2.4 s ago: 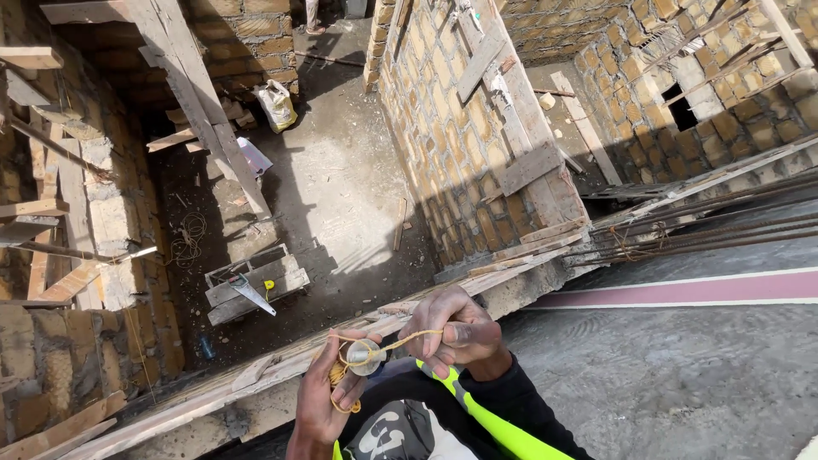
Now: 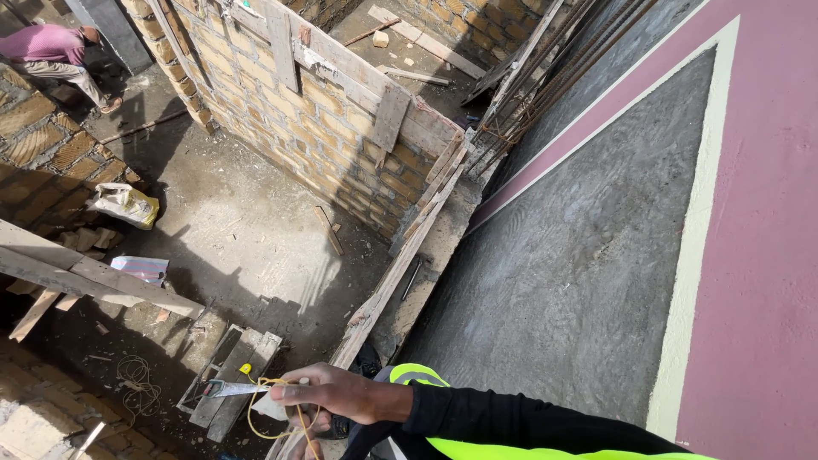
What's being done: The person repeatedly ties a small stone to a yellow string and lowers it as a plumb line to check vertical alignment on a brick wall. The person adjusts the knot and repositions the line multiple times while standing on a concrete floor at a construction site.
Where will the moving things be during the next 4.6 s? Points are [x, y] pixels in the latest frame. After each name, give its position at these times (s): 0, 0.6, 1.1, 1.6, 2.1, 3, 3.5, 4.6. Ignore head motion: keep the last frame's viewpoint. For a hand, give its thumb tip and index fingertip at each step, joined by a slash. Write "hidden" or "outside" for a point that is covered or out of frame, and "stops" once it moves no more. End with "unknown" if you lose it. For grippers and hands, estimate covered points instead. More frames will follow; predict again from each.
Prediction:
plumb bob on yellow string: [271, 404] [315, 341] [347, 374] [331, 356] [324, 414] outside [295, 420] [296, 443]
right hand: [273, 393]/[272, 405] [318, 344]/[314, 346] [354, 350]/[340, 386] [335, 346]/[329, 354] [317, 430]/[301, 409] [362, 455]/outside [335, 434]/[357, 445] [338, 439]/[336, 434]

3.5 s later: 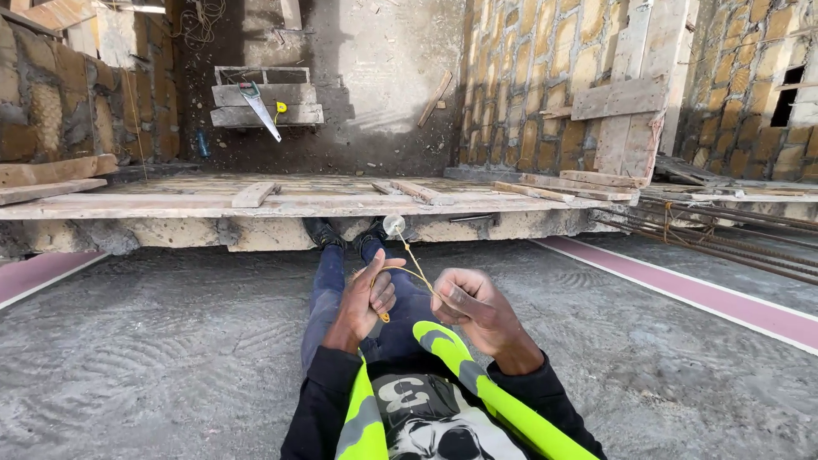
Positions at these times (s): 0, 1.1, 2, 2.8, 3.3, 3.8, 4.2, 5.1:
plumb bob on yellow string: [394, 226] [404, 251] [405, 190] [410, 219] [416, 199] [449, 220] [455, 220] [439, 241]
left hand: [379, 255]/[406, 262] [435, 267]/[436, 285] [425, 223]/[421, 218] [436, 207]/[443, 213] [446, 196]/[451, 189] [469, 222]/[464, 224] [474, 225]/[468, 230] [461, 228]/[460, 236]
right hand: [441, 285]/[439, 309] [438, 291]/[437, 284] [440, 223]/[433, 229] [462, 195]/[462, 199] [469, 168]/[470, 166] [482, 210]/[475, 198] [488, 222]/[487, 213] [479, 231]/[480, 228]

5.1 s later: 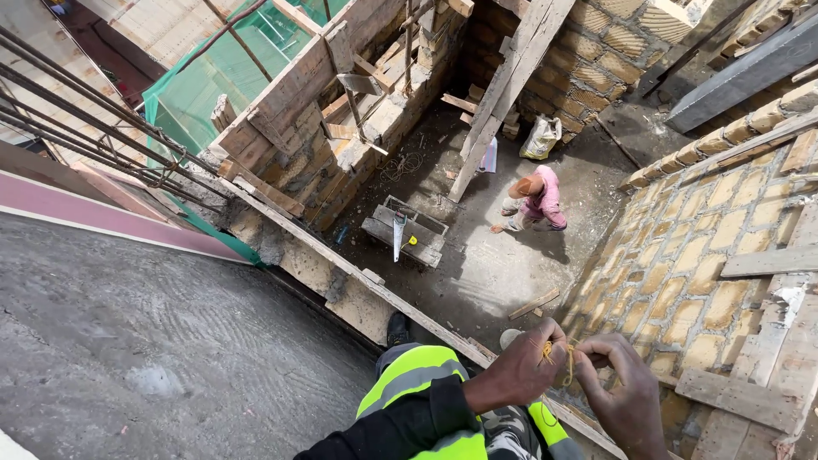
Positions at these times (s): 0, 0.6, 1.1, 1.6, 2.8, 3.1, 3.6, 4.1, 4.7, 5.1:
plumb bob on yellow string: [543, 348] [557, 358] [546, 332] [537, 327] [532, 327] [525, 328] [523, 347] [539, 324] [532, 332] [539, 327]
left hand: [568, 340]/[561, 352] [570, 353]/[558, 358] [571, 341]/[552, 342] [565, 337]/[556, 337] [547, 317]/[542, 339] [550, 320]/[537, 334] [539, 343]/[525, 348] [560, 317]/[557, 322] [549, 319]/[538, 324] [551, 313]/[547, 317]
right hand: [577, 357]/[578, 357] [574, 360]/[573, 365] [574, 342]/[571, 343] [559, 346]/[558, 345] [563, 329]/[553, 338] [564, 328]/[554, 335] [536, 352]/[541, 360] [570, 331]/[560, 342] [541, 352]/[540, 352] [577, 338]/[571, 344]

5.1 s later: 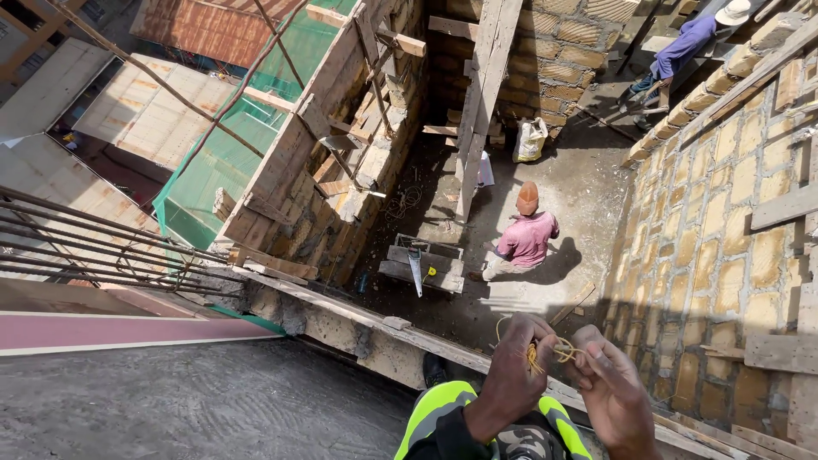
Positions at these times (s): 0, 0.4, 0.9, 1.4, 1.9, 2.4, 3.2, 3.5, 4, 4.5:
plumb bob on yellow string: [550, 351] [542, 345] [554, 351] [540, 367] [529, 358] [530, 373] [552, 377] [541, 337] [590, 337] [654, 394]
left hand: [552, 337]/[551, 341] [568, 365]/[553, 377] [523, 334]/[522, 335] [541, 341]/[534, 347] [521, 324]/[523, 337] [520, 338]/[515, 355] [561, 385]/[564, 397] [519, 333]/[520, 372] [580, 378]/[578, 391] [384, 292]/[405, 283]
right hand: [593, 352]/[590, 359] [580, 352]/[571, 357] [591, 363]/[600, 384] [578, 353]/[575, 379] [547, 372]/[547, 385] [578, 399]/[556, 399] [625, 398]/[614, 402] [656, 362]/[633, 374] [633, 347]/[636, 357] [685, 397]/[692, 400]

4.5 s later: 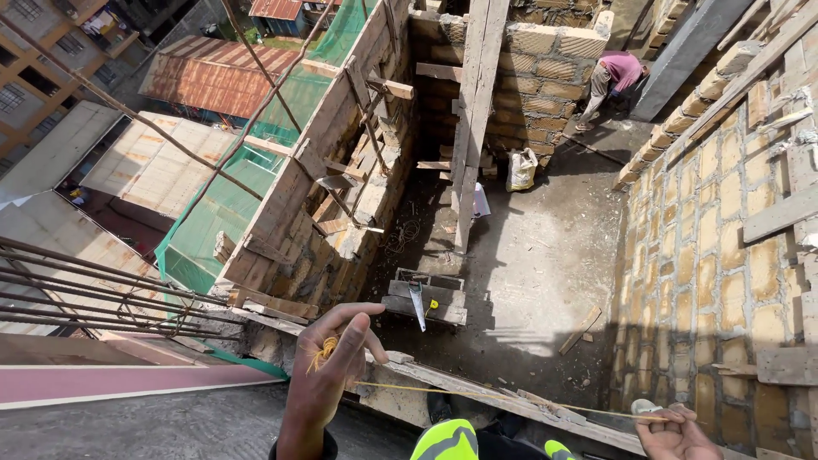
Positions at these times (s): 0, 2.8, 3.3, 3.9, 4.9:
plumb bob on yellow string: [645, 410] outside [494, 439] [514, 390] [478, 413]
right hand: [689, 415]/[695, 417] outside [492, 439]/[498, 444] [520, 394]/[519, 394] [476, 421]/[477, 424]

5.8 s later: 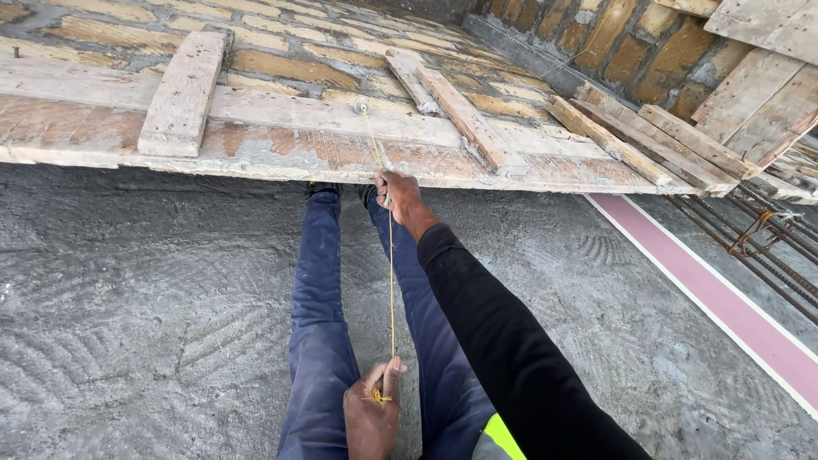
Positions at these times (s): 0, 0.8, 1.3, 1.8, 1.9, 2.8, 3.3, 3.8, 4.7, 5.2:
plumb bob on yellow string: [385, 194] [392, 197] [395, 193] [408, 193] [409, 194] [426, 223] outside hidden hidden hidden
left hand: [396, 363]/[408, 374] [398, 342]/[407, 354] [424, 336]/[433, 350] [425, 335]/[432, 347] [425, 335]/[433, 347] [443, 328]/[447, 313] unknown
right hand: [382, 169]/[376, 172] [388, 170]/[389, 179] [395, 164]/[398, 170] [403, 169]/[406, 172] [403, 169]/[406, 172] [461, 306]/[458, 309] unknown

